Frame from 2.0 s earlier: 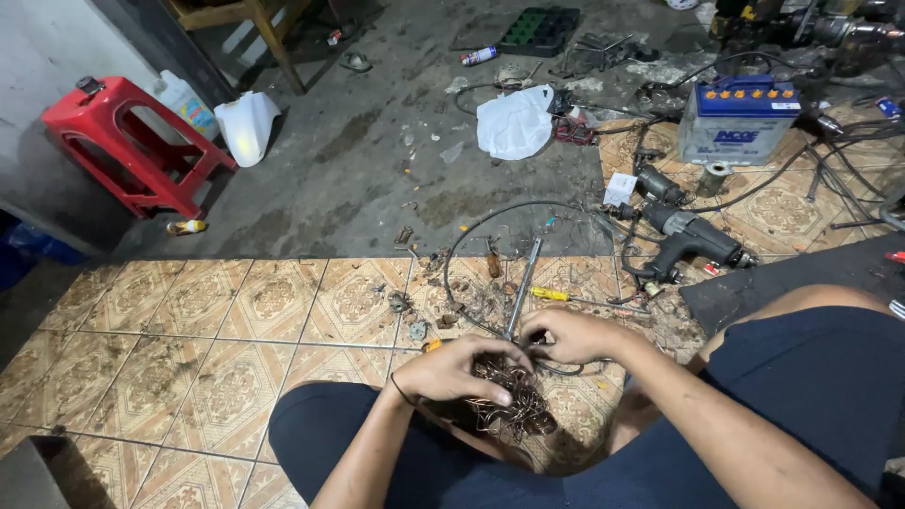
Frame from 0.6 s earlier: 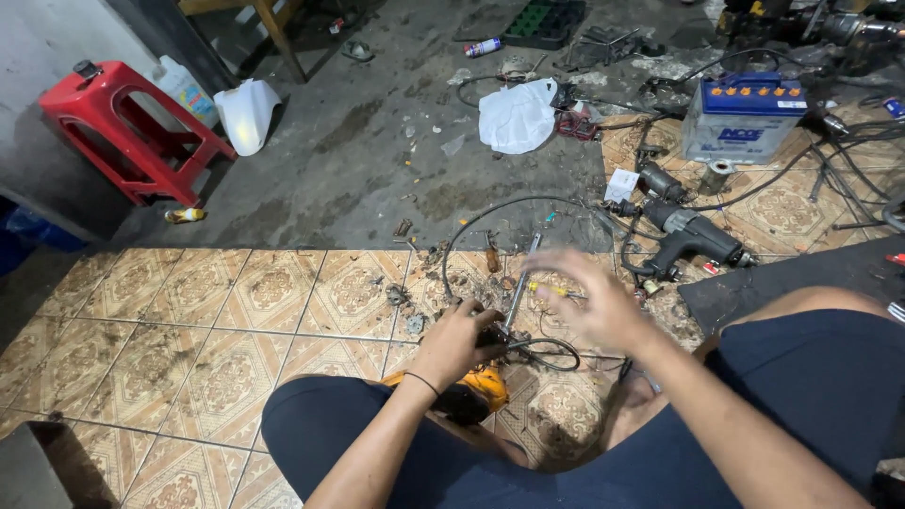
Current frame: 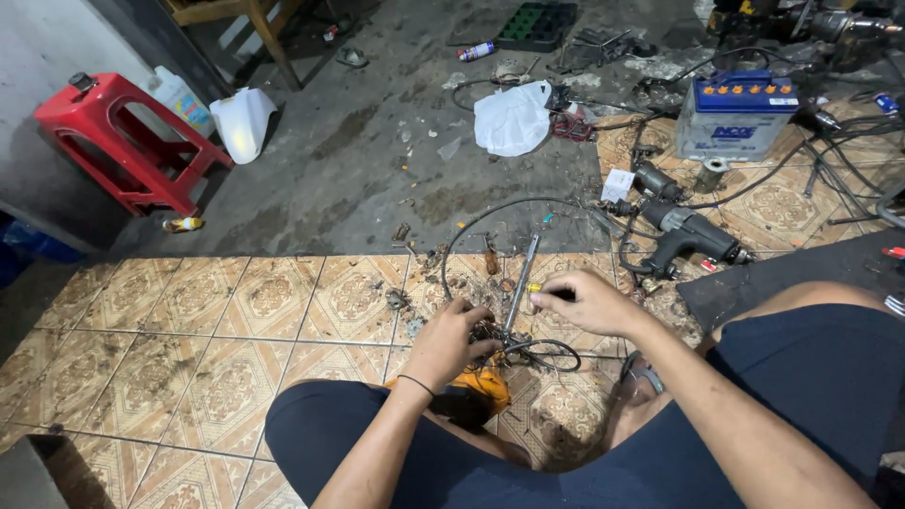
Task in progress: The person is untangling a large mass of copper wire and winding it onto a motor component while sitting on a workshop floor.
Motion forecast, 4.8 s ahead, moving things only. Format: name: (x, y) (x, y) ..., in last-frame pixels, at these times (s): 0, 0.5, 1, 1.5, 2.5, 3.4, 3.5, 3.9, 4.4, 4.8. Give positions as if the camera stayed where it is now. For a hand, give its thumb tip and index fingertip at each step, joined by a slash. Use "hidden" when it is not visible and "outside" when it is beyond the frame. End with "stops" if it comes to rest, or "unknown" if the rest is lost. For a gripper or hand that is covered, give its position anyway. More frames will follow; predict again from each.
tangled copper wire bundle: (484, 336) (414, 293) (307, 260) (309, 271) (491, 387) (421, 272) (416, 271) (443, 285) (511, 395) (500, 356)
left hand: (495, 346)/(486, 321) (433, 295)/(411, 277) (280, 261)/(273, 260) (263, 278)/(300, 247) (507, 380)/(507, 362) (419, 270)/(403, 254) (409, 266)/(395, 251) (408, 274)/(420, 267) (514, 389)/(529, 369) (512, 358)/(509, 325)
right hand: (536, 297)/(537, 310) (614, 229)/(643, 260) (609, 248)/(625, 274) (552, 318)/(590, 330) (590, 245)/(605, 256) (534, 309)/(548, 333) (525, 323)/(526, 343) (507, 366)/(511, 381) (524, 334)/(528, 337) (533, 317)/(538, 315)

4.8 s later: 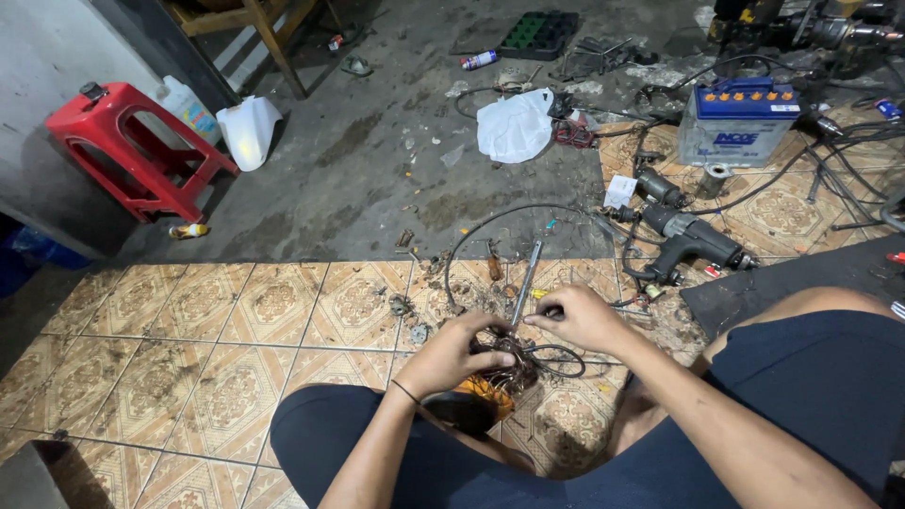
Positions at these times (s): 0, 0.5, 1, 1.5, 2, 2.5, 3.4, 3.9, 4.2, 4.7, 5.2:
tangled copper wire bundle: (502, 359) (489, 346) (475, 344) (481, 349) (457, 301) (462, 302) (492, 317) (498, 314) (508, 301) (496, 310) (461, 300)
left hand: (514, 361)/(512, 329) (501, 350)/(498, 318) (485, 346)/(481, 315) (498, 355)/(492, 329) (467, 293)/(455, 288) (441, 286)/(435, 289) (464, 295)/(470, 294) (467, 296)/(479, 272) (535, 342)/(474, 267) (537, 334)/(486, 275) (495, 304)/(454, 269)
right hand: (535, 321)/(540, 320) (529, 329)/(522, 324) (557, 323)/(557, 319) (589, 326)/(581, 333) (536, 322)/(539, 336) (508, 325)/(512, 323) (514, 326)/(510, 306) (527, 306)/(525, 296) (539, 294)/(541, 281) (526, 310)/(532, 297) (519, 326)/(513, 293)

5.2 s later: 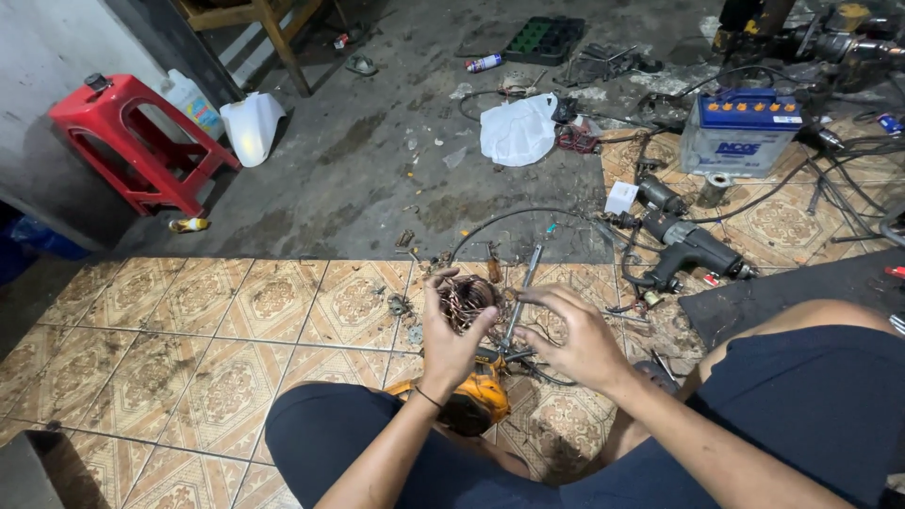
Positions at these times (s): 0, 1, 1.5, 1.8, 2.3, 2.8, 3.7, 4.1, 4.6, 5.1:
tangled copper wire bundle: (465, 301) (395, 286) (281, 290) (385, 284) (445, 300) (486, 331) (494, 335) (496, 321) (499, 299) (493, 306)
left hand: (500, 306)/(458, 269) (404, 277)/(376, 259) (265, 283)/(245, 284) (426, 280)/(368, 259) (447, 301)/(425, 257) (458, 339)/(483, 286) (459, 324)/(508, 287) (469, 309)/(489, 290) (522, 304)/(477, 273) (535, 329)/(492, 291)
right hand: (523, 329)/(518, 295) (541, 314)/(566, 308) (648, 252)/(682, 259) (531, 313)/(551, 238) (521, 333)/(525, 343) (521, 352)/(529, 356) (518, 353)/(505, 323) (525, 345)/(521, 339) (525, 330)/(530, 319) (518, 349)/(524, 349)

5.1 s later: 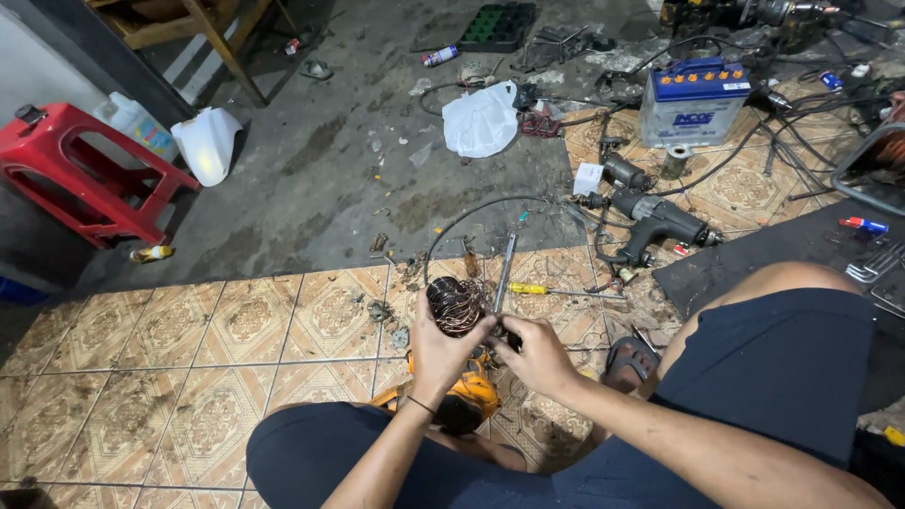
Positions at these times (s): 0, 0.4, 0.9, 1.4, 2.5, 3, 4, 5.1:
tangled copper wire bundle: (455, 305) (446, 302) (410, 297) (469, 373) (460, 358) (475, 398) (497, 320) (451, 339)
left hand: (499, 324)/(453, 290) (483, 321)/(445, 289) (438, 299)/(386, 284) (457, 400)/(496, 332) (425, 353)/(455, 310) (449, 367)/(491, 340) (489, 387)/(446, 290) (433, 336)/(441, 305)
right hand: (486, 345)/(492, 345) (487, 345)/(488, 315) (511, 349)/(504, 349) (528, 369)/(535, 359) (519, 367)/(484, 303) (530, 418)/(480, 373) (517, 354)/(501, 301) (492, 370)/(487, 327)

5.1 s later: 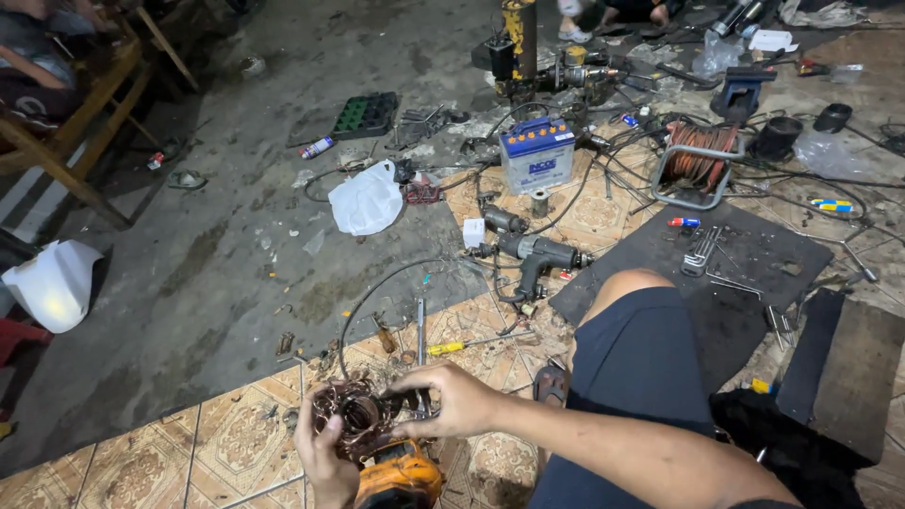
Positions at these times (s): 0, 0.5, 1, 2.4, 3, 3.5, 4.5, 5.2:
tangled copper wire bundle: (358, 416) (315, 412) hidden (202, 402) (336, 401) (348, 409) (350, 369) (298, 383)
left hand: (338, 419)/(344, 384) (267, 409)/(297, 377) unknown
right hand: (400, 434)/(391, 393) (416, 426)/(443, 413) (481, 260)/(504, 275) (381, 410)/(362, 327) (386, 389)/(385, 404) (376, 392)/(356, 359) (383, 391)/(381, 346) (408, 436)/(418, 443)

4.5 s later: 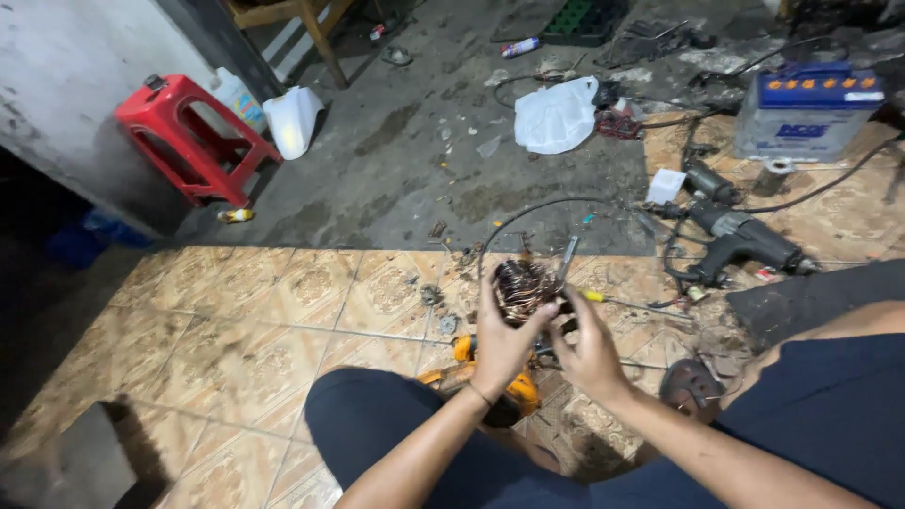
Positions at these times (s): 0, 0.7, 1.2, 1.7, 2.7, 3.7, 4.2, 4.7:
tangled copper wire bundle: (525, 291) (474, 283) (517, 335) (539, 387) (526, 394) (543, 431) (560, 419) (534, 342)
left hand: (559, 309)/(504, 261) (465, 283)/(445, 264) (498, 321)/(538, 280) (530, 393)/(568, 339) (495, 408)/(563, 345) (510, 442)/(588, 438) (558, 450)/(579, 393) (547, 376)/(524, 312)
right hand: (547, 325)/(560, 281) (556, 377)/(562, 387) (568, 380)/(580, 378) (580, 387)/(576, 376) (589, 366)/(562, 336) (648, 417)/(634, 420) (619, 389)/(608, 385) (603, 353)/(589, 326)

